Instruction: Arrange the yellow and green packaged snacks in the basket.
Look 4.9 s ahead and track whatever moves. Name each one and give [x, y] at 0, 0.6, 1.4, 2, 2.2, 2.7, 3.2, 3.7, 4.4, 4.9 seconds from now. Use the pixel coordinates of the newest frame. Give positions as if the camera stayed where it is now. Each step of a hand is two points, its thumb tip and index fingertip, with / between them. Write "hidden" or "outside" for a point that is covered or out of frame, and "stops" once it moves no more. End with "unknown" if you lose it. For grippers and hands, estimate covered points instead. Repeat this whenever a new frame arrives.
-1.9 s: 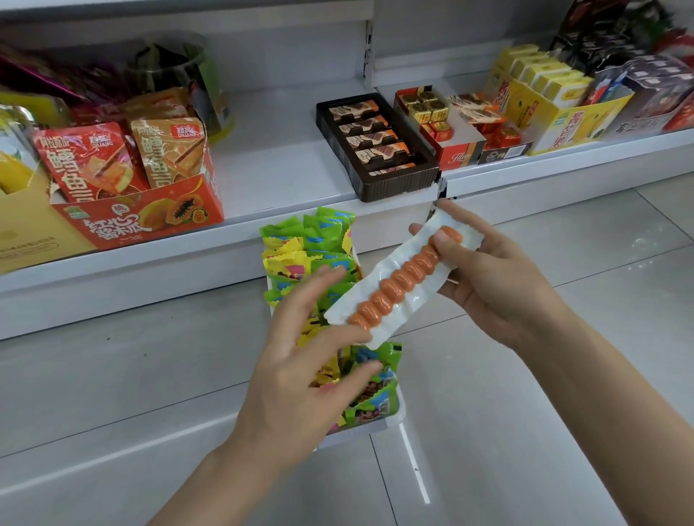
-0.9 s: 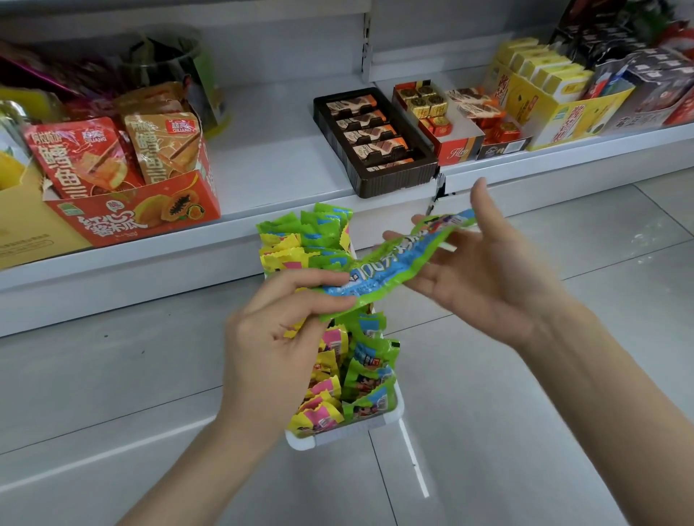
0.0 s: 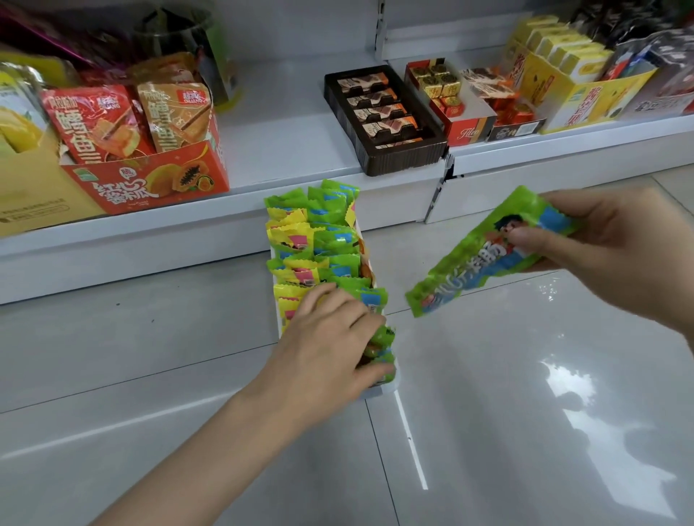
green sausage snack packet: [488, 254] [372, 319] hidden hidden hidden hidden hidden hidden hidden hidden
green sausage snack packet: hidden hidden [364, 309] [367, 305] [413, 261] [420, 230] [393, 227] [417, 241] [406, 229] [422, 245]
left hand: [390, 372]/[375, 332] [370, 387]/[365, 361] [364, 378]/[366, 356] [363, 374]/[363, 355] [364, 377]/[365, 355] [383, 289]/[371, 246] [342, 266]/[337, 261] [395, 327]/[382, 244] [364, 268]/[371, 243] [345, 282]/[378, 261]
right hand: [524, 222]/[500, 216] [365, 324]/[362, 301] [384, 307]/[380, 285] [385, 290]/[396, 293] [454, 209]/[472, 219] [472, 173]/[492, 188] [456, 185]/[452, 195] [471, 177]/[438, 188] [464, 179]/[431, 191] [497, 163]/[441, 208]

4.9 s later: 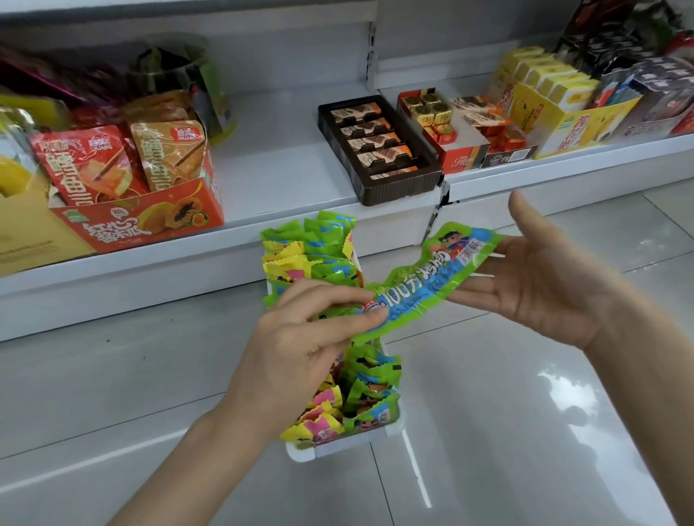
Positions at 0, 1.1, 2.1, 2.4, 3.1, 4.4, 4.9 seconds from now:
green sausage snack packet: [423, 282] [414, 330] [359, 355] hidden hidden hidden hidden
green sausage snack packet: hidden hidden hidden [361, 343] [366, 334] [393, 262] [380, 257]
left hand: [345, 323]/[380, 302] [370, 430]/[372, 387] [366, 425]/[362, 375] [367, 425]/[363, 382] [367, 427]/[363, 385] [371, 316]/[383, 290] [343, 295]/[360, 266]
right hand: [496, 199]/[440, 242] [420, 287]/[397, 282] [364, 353]/[364, 347] [381, 349]/[378, 356] [388, 313]/[395, 316] [447, 190]/[449, 204] [428, 202]/[407, 216]

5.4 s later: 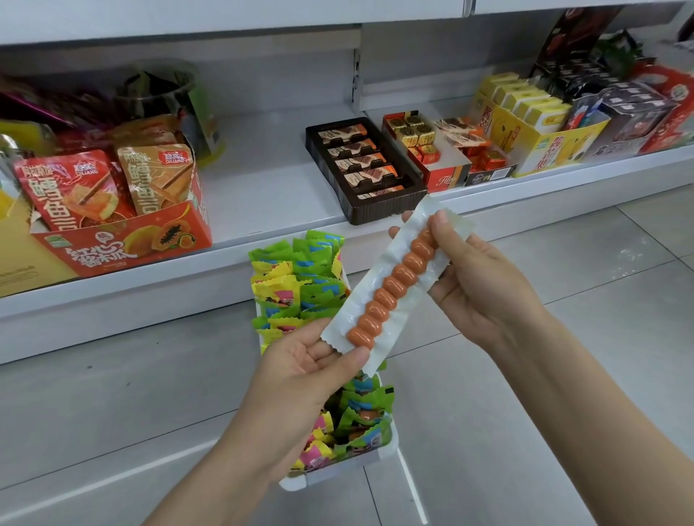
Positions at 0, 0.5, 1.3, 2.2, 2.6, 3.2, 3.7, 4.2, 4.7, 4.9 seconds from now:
green sausage snack packet: [395, 285] [377, 265] [439, 289] [353, 375] hidden hidden hidden hidden hidden hidden
green sausage snack packet: hidden hidden hidden hidden [336, 350] [366, 322] [400, 260] [379, 281] [366, 289] [367, 284]
left hand: [371, 358]/[374, 312] [342, 318]/[348, 290] [381, 419]/[362, 366] [359, 437]/[365, 399] [356, 433]/[363, 395] [352, 452]/[352, 394] [353, 319]/[361, 302] [333, 329]/[330, 335] [315, 332]/[319, 343] [328, 351]/[322, 317]
right hand: [433, 217]/[406, 223] [415, 227]/[395, 231] [456, 249]/[440, 258] [343, 363]/[327, 359] [340, 337]/[338, 321] [404, 288]/[415, 295] [455, 192]/[464, 205] [427, 228]/[433, 228] [409, 217]/[376, 248] [412, 227]/[388, 236]

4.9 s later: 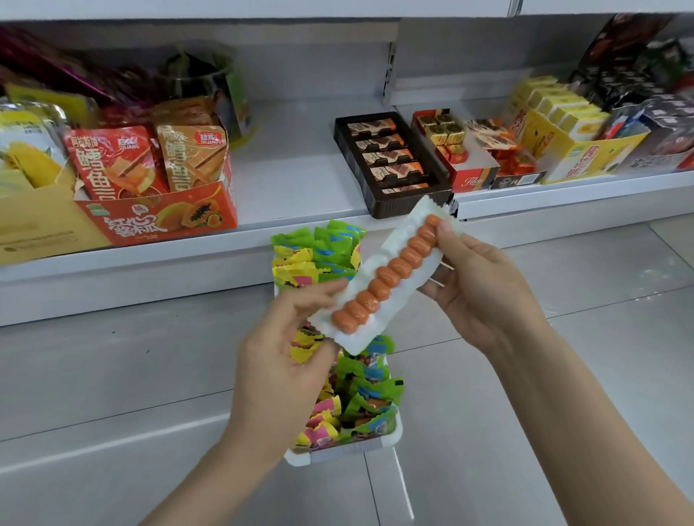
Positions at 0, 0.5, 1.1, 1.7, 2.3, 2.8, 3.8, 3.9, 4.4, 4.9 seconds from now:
green sausage snack packet: [387, 277] [396, 267] [375, 265] [484, 241] [384, 305] [348, 339] hidden hidden hidden hidden
green sausage snack packet: hidden hidden hidden hidden hidden hidden [351, 329] [359, 316] [463, 229] [394, 232]
left hand: [344, 337]/[343, 304] [345, 338]/[343, 291] [347, 316]/[349, 288] [379, 354]/[371, 303] [363, 400]/[363, 370] [357, 389]/[356, 361] [350, 387]/[356, 358] [351, 385]/[357, 357] [344, 301]/[352, 298] [355, 299]/[352, 274]
right hand: [436, 225]/[411, 232] [448, 216]/[420, 219] [427, 217]/[405, 221] [532, 186]/[506, 192] [392, 274]/[377, 267] [357, 336]/[351, 319] [352, 315]/[364, 314] [373, 290]/[392, 297] [510, 172]/[524, 182] [440, 167]/[457, 185]

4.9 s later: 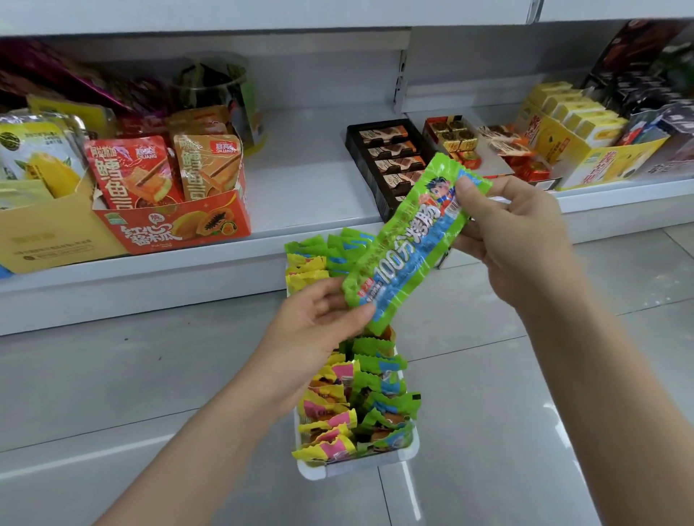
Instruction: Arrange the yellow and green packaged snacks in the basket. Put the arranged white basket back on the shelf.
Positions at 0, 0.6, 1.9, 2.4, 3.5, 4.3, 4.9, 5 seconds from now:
green sausage snack packet: [412, 241] [396, 247] [340, 282] [343, 284] outside hidden hidden hidden
left hand: [373, 309]/[368, 283] [346, 311]/[336, 301] [271, 232]/[312, 231] [289, 239]/[317, 231] outside unknown
right hand: [458, 175]/[477, 193] [448, 189]/[461, 207] [362, 333]/[365, 316] [365, 338]/[369, 314] outside unknown

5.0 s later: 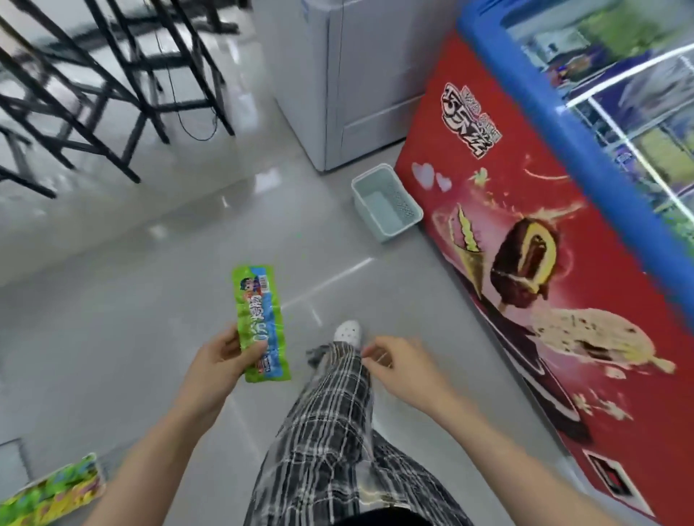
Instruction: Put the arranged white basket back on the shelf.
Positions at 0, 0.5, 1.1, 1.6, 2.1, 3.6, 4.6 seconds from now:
green sausage snack packet: [260, 323] [402, 151] [409, 181] [384, 202] [384, 202] hidden hidden
left hand: [268, 345]/[268, 324] [408, 167]/[401, 157] [416, 189]/[409, 185] [379, 237]/[378, 231] [360, 219]/[356, 213] outside [47, 502]/[34, 509]
right hand: [363, 359]/[360, 358] [480, 217]/[476, 218] [409, 187]/[408, 192] [398, 203]/[401, 204] [389, 214]/[387, 218] outside [40, 493]/[37, 490]

